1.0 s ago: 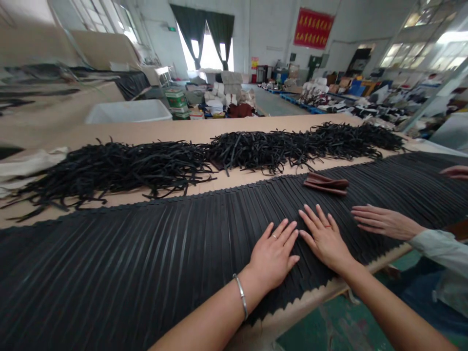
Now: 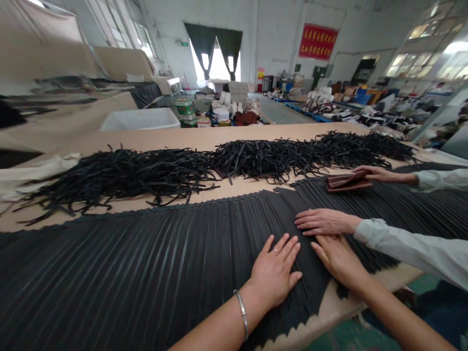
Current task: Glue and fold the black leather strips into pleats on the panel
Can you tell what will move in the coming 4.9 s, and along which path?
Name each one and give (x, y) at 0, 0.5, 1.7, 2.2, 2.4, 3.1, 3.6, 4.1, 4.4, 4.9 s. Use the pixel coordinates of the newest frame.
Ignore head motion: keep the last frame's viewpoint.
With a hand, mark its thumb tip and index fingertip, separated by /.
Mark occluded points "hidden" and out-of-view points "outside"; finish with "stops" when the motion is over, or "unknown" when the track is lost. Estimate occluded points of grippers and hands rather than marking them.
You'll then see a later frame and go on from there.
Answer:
black leather strip: hidden hidden (205, 191) (216, 191) (230, 193) (162, 265) outside outside outside (174, 336)
right hand: (315, 246)/(310, 232) (315, 244)/(314, 225) (206, 198)/(208, 191) (219, 193)/(221, 193) (235, 192)/(238, 194) (247, 224)/(237, 209) outside outside (179, 346)/(186, 344) (179, 324)/(183, 324)

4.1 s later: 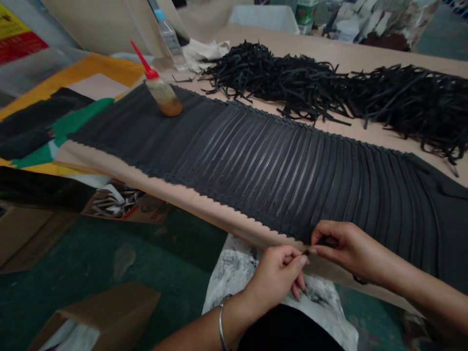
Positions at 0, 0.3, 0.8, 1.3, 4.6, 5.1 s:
black leather strip: (322, 247) (304, 224) (302, 210) (312, 192) hidden hidden
black leather strip: hidden hidden hidden hidden (317, 122) (394, 127)
left hand: (309, 258)/(308, 269) (297, 251)/(299, 260) (286, 246)/(294, 236) (282, 243)/(295, 222) unknown
right hand: (311, 248)/(315, 252) (307, 218)/(308, 220) (305, 206)/(307, 208) (315, 187)/(317, 188) (324, 123)/(323, 124) (410, 138)/(406, 142)

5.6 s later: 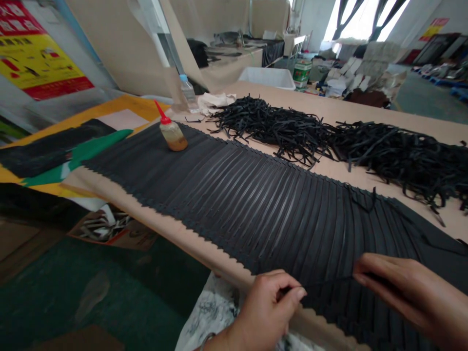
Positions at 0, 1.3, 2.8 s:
black leather strip: (335, 281) (278, 251) (287, 219)
left hand: (304, 293)/(309, 305) (256, 302)/(267, 297) (256, 287)/(270, 263)

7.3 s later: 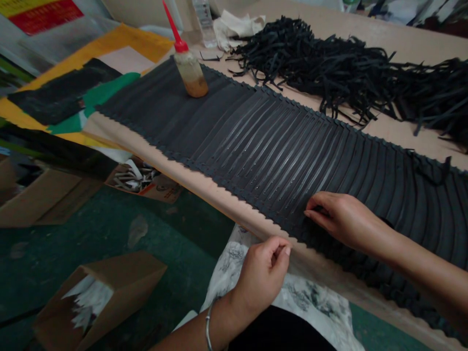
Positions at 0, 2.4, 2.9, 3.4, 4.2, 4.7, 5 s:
black leather strip: (303, 219) (316, 182) hidden hidden hidden hidden hidden
black leather strip: (434, 176) hidden (447, 163) (466, 145) (307, 233) (297, 210) (298, 205)
right hand: (308, 214)/(309, 216) (343, 133)/(344, 136) (431, 147)/(427, 154) (437, 156)/(434, 159) (308, 229)/(309, 232) (302, 204)/(301, 207) (300, 205)/(301, 207)

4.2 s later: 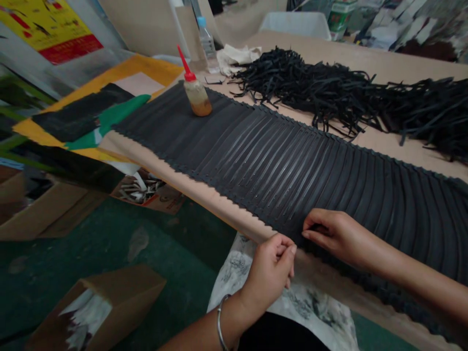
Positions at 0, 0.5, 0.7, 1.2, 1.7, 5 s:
black leather strip: (303, 237) (294, 217) (295, 213) (318, 179) (312, 176) hidden
left hand: (295, 248)/(296, 255) (279, 245)/(288, 239) (281, 241)/(292, 223) (277, 240)/(289, 223) (277, 237)/(289, 222) unknown
right hand: (305, 234)/(306, 237) (299, 211)/(298, 213) (297, 211)/(298, 214) (327, 167)/(330, 169) (321, 159)/(326, 159) outside

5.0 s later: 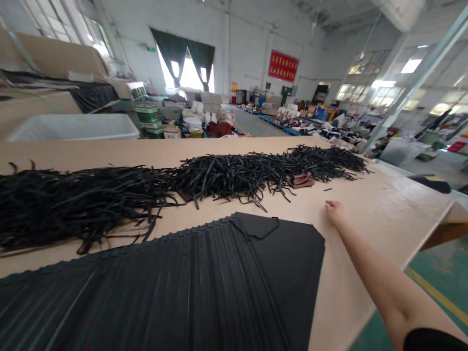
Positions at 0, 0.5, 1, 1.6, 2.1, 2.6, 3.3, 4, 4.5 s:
short black leather strip: (327, 203) (296, 235) (215, 320) outside (79, 347) (83, 309) (106, 270) hidden hidden
black leather strip: hidden hidden hidden hidden hidden hidden hidden (81, 253) (166, 226)

